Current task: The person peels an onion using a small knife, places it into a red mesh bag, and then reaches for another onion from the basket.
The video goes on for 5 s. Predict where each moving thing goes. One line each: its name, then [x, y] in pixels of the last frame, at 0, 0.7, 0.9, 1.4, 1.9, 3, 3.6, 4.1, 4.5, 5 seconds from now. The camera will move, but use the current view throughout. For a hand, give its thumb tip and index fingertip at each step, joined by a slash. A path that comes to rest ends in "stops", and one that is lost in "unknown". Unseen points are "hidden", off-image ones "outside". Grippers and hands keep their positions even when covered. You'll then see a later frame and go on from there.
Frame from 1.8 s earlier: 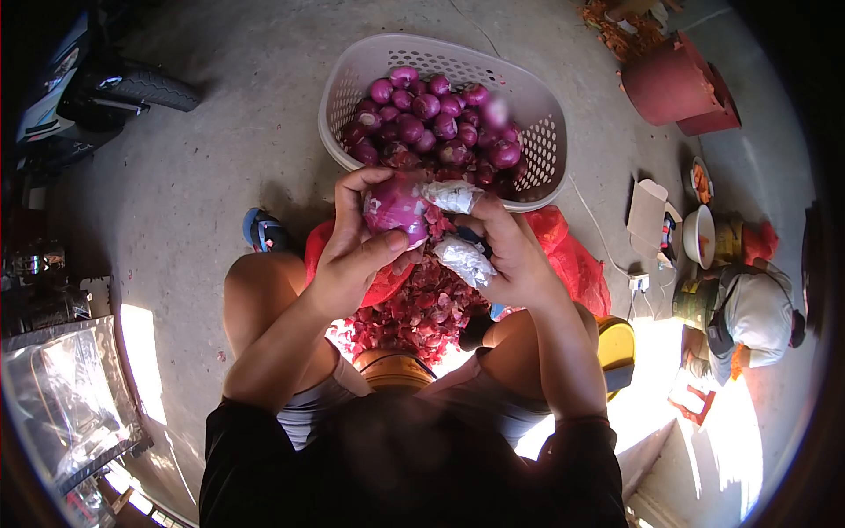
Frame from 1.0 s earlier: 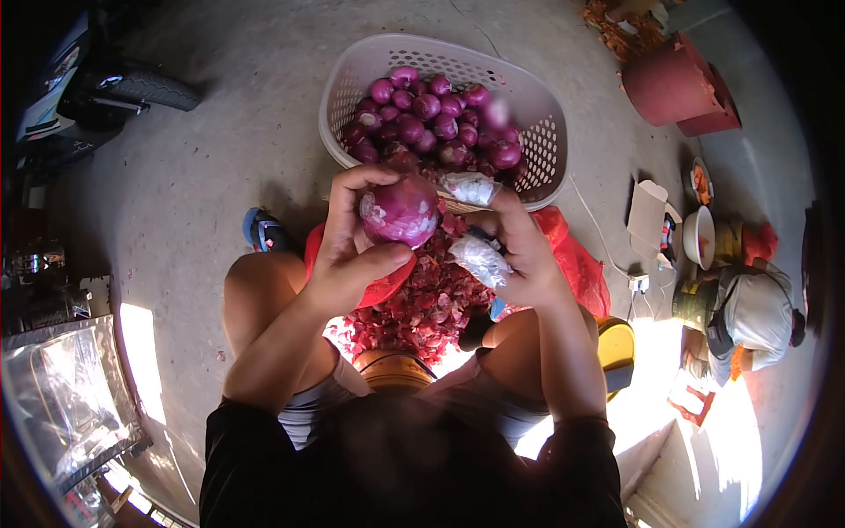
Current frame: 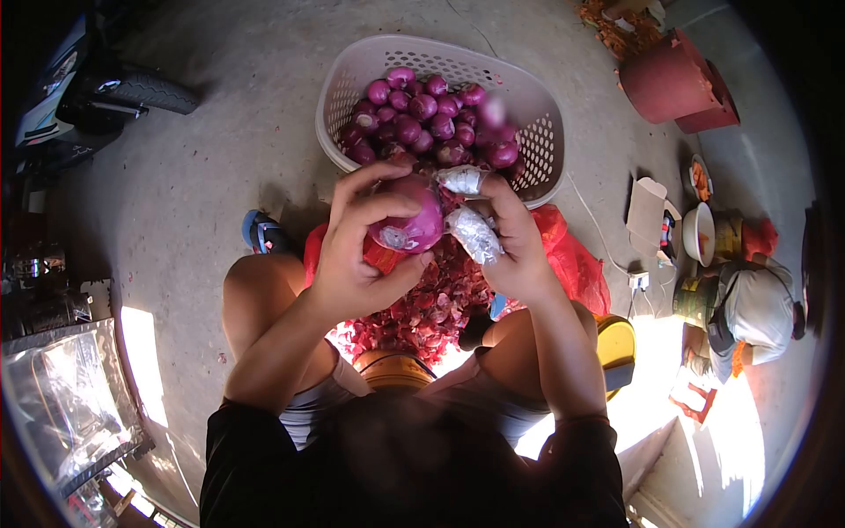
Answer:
peeled purple onion: [407, 215] [399, 207] [386, 201] [389, 198] [394, 199] [399, 207] [391, 195] [394, 200] [387, 194] [392, 199]
small blue-handled knife: [481, 215] [482, 229] [473, 233] [477, 229] [466, 238] [464, 233] [472, 235] [472, 226] [483, 201] [469, 223]
left hand: [414, 248]/[410, 202] [416, 254]/[383, 181] [401, 241]/[365, 159] [398, 242]/[375, 152] [409, 240]/[392, 155] [413, 242]/[405, 166] [411, 236]/[383, 158] [416, 243]/[389, 162] [408, 238]/[372, 158] [416, 243]/[382, 161]
right hand: [452, 230]/[456, 180] [453, 245]/[467, 176] [449, 251]/[463, 187] [455, 249]/[466, 185] [448, 264]/[447, 198] [440, 254]/[437, 196] [446, 254]/[460, 189] [443, 242]/[450, 188] [454, 234]/[474, 168] [439, 241]/[448, 190]

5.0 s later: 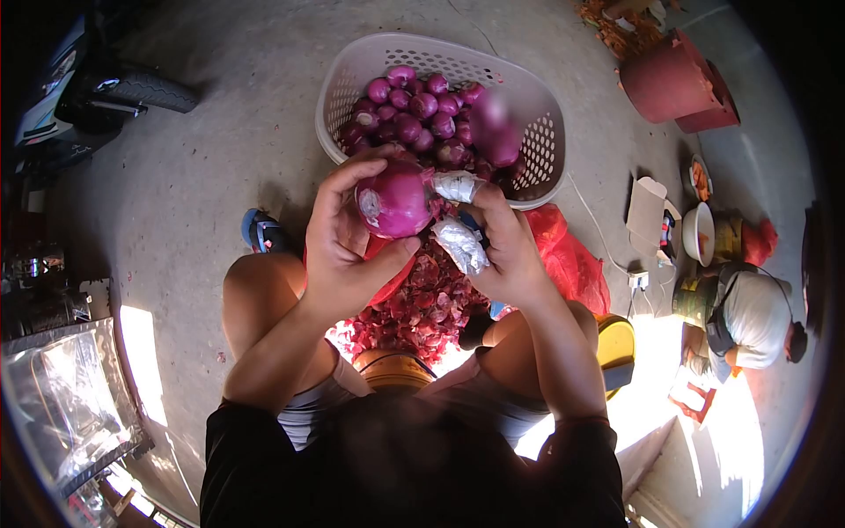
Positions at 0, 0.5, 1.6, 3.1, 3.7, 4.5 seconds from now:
peeled purple onion: [393, 199] [383, 201] [396, 206] [377, 211] [375, 214] [383, 230]
small blue-handled knife: [471, 223] [469, 236] [481, 223] [454, 241] [459, 205] hidden
left hand: [418, 244]/[384, 161] [385, 247]/[365, 154] [420, 246]/[381, 163] [416, 251]/[359, 194] [398, 254]/[342, 202] [408, 257]/[373, 260]
right hand: [441, 241]/[450, 189] [439, 255]/[458, 190] [452, 244]/[461, 183] [426, 260]/[432, 208] [440, 247]/[453, 184] [449, 275]/[431, 213]

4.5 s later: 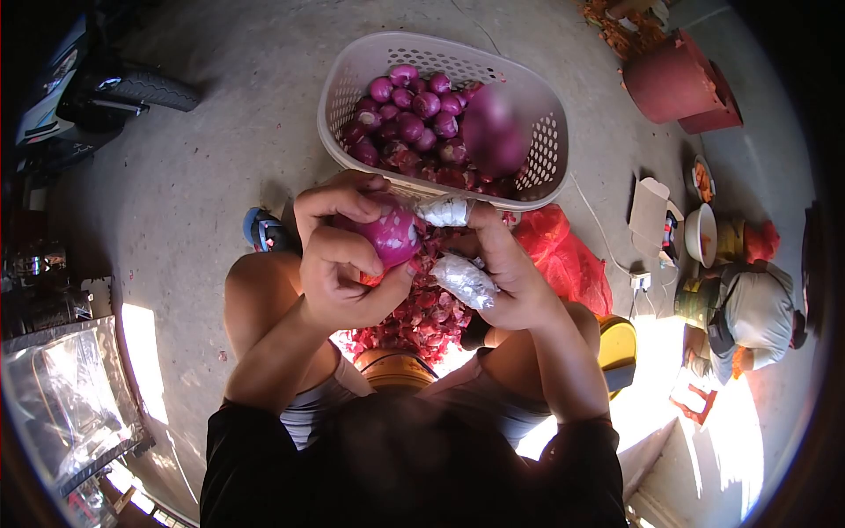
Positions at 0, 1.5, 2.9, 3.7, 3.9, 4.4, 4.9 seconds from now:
peeled purple onion: [384, 231] [385, 212] [398, 223] stops
small blue-handled knife: hidden [458, 205] [455, 240] [467, 239] [467, 241] [475, 233] [469, 238]
left hand: [409, 258]/[374, 261] [325, 181]/[388, 159] [359, 182]/[420, 187] [362, 182]/[424, 187] [364, 182]/[426, 188] [356, 182]/[416, 185] [350, 180]/[407, 171]
right hand: [451, 276]/[433, 214] [469, 240]/[467, 200] [454, 266]/[442, 219] [459, 264]/[444, 215] [449, 260]/[445, 216] [453, 252]/[448, 206] [444, 258]/[448, 202]

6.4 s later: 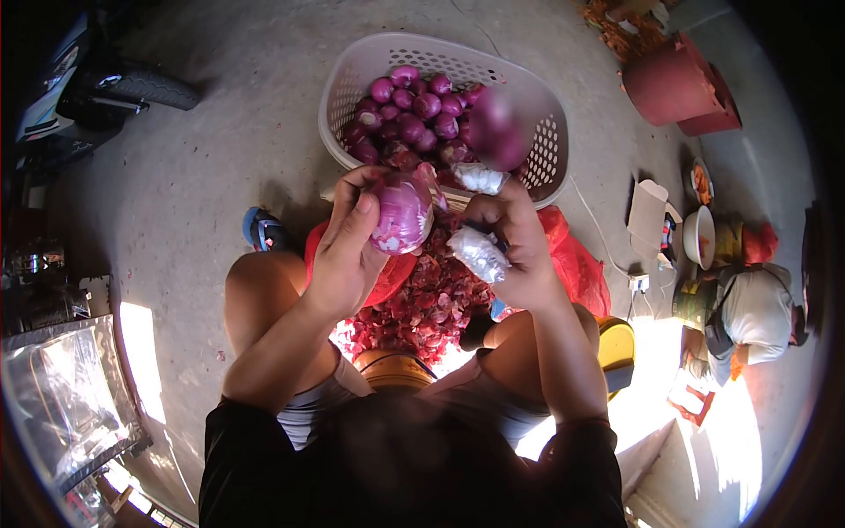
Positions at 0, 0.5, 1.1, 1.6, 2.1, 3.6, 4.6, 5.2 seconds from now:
peeled purple onion: [400, 214] [401, 216] [408, 217] [407, 214] [409, 218] [410, 218] [379, 182] hidden
small blue-handled knife: [483, 234] [476, 203] [489, 200] [482, 235] [482, 236] [484, 230] [486, 233] [487, 249]
left hand: [353, 194]/[386, 170] [348, 194]/[389, 171] [416, 248]/[384, 185] [386, 221]/[380, 168] [372, 220]/[389, 175] [389, 221]/[397, 171] [359, 170]/[371, 148] [376, 215]/[373, 212]
right hand: [453, 250]/[467, 179] [444, 249]/[458, 178] [482, 211]/[486, 170] [451, 251]/[454, 202] [455, 252]/[451, 203] [446, 246]/[456, 197] [462, 234]/[472, 201] [456, 253]/[464, 225]

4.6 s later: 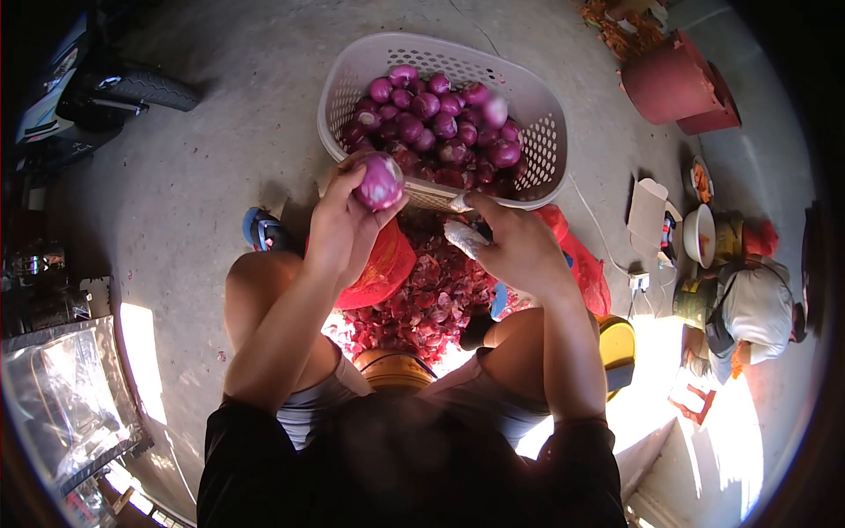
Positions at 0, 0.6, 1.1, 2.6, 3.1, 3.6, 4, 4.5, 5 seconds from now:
small blue-handled knife: [485, 231] [486, 247] [506, 262] [501, 264] [499, 267] [482, 264] [429, 254] [430, 238] [463, 287]
red mesh bag: [363, 264] [363, 264] [360, 253] [335, 249] [337, 246] [337, 245] [362, 235] [358, 220] [400, 250]
left hand: [358, 169]/[369, 147] [375, 214]/[372, 211] [361, 264]/[363, 261] [327, 258]/[323, 256] [332, 253]/[329, 249] [346, 246]/[343, 241] [362, 236]/[358, 228] [345, 214]/[341, 203] [420, 271]/[420, 257]
right hand: [460, 232]/[470, 199] [455, 251]/[462, 223] [441, 267]/[448, 238] [438, 281]/[436, 241] [432, 285]/[434, 246] [422, 277]/[427, 246] [380, 250]/[420, 211] [406, 239]/[412, 202] [454, 289]/[452, 265]

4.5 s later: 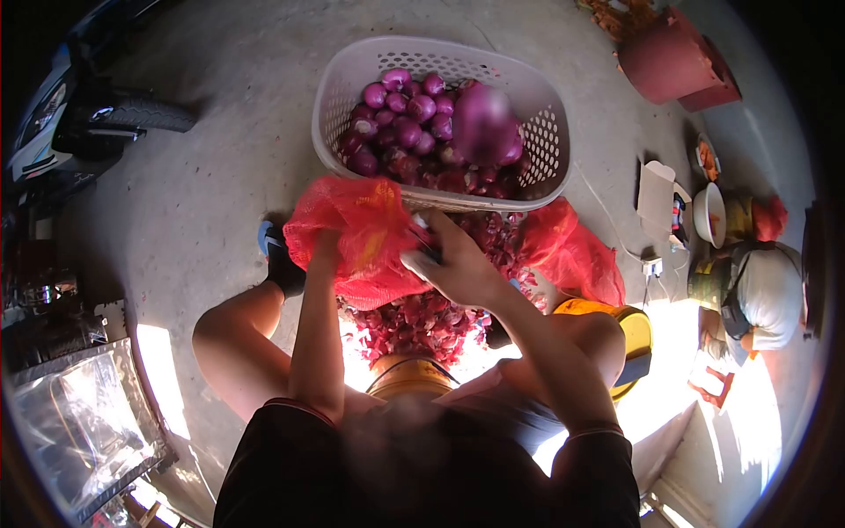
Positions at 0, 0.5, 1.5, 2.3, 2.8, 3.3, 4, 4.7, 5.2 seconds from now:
small blue-handled knife: [433, 251] [471, 296] [444, 311] [462, 276] [432, 290] [507, 286] [462, 266] [458, 276] [458, 263]
red mesh bag: [359, 238] [405, 262] [370, 272] [368, 265] [368, 284] [384, 303] stops
unpeeled dark red onion: hidden hidden hidden hidden [371, 244] [426, 245] [423, 248] [413, 277] [419, 251]
left hand: [350, 225]/[345, 215] [429, 275]/[429, 262] [381, 290]/[380, 276] [359, 289]/[366, 274] [371, 281]/[386, 237] [415, 246]/[427, 217] [413, 263]/[430, 225] [401, 266]/[433, 243] [422, 268]/[425, 223]
right hand: [408, 254]/[411, 215] [462, 298]/[459, 274] [413, 325]/[406, 308] [439, 270]/[435, 256] [418, 294]/[423, 277] [476, 251]/[476, 223] [448, 275]/[451, 230] [437, 286]/[433, 250] [442, 271]/[436, 233]

